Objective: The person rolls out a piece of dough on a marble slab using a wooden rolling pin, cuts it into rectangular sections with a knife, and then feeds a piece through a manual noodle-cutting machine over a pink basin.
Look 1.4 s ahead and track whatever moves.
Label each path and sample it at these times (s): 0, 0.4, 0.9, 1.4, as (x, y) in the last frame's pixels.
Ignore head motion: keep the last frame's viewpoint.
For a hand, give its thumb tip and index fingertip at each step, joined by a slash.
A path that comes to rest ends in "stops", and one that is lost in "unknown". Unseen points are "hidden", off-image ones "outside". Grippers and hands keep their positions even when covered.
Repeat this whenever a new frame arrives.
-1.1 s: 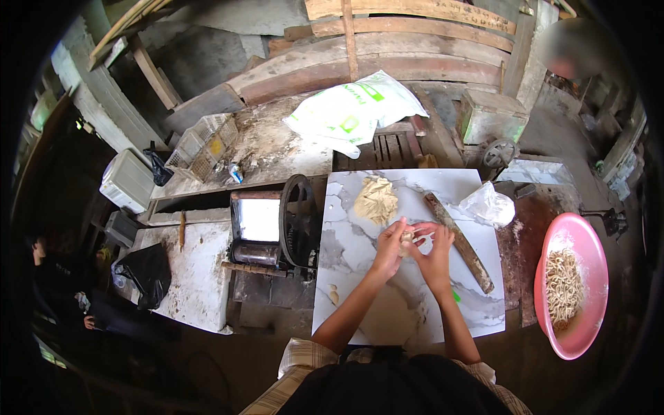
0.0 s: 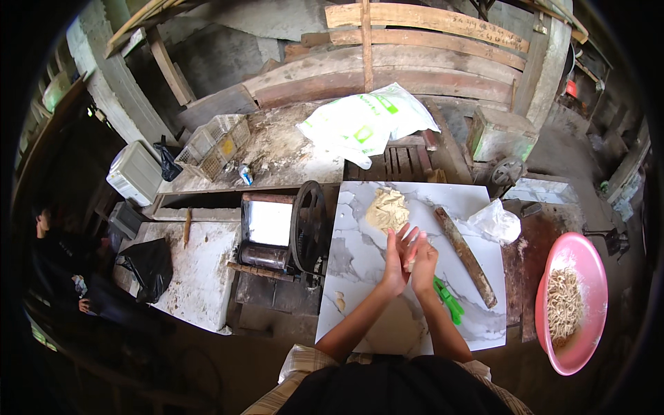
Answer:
small piece of dough: (409, 260) (404, 242) (407, 238) (399, 237)
left hand: (385, 229)/(404, 225) (398, 219)/(411, 225) (398, 217)/(405, 213) (385, 217)/(392, 209)
right hand: (424, 234)/(411, 251) (412, 225)/(415, 210) (414, 231)/(403, 229) (417, 213)/(407, 228)

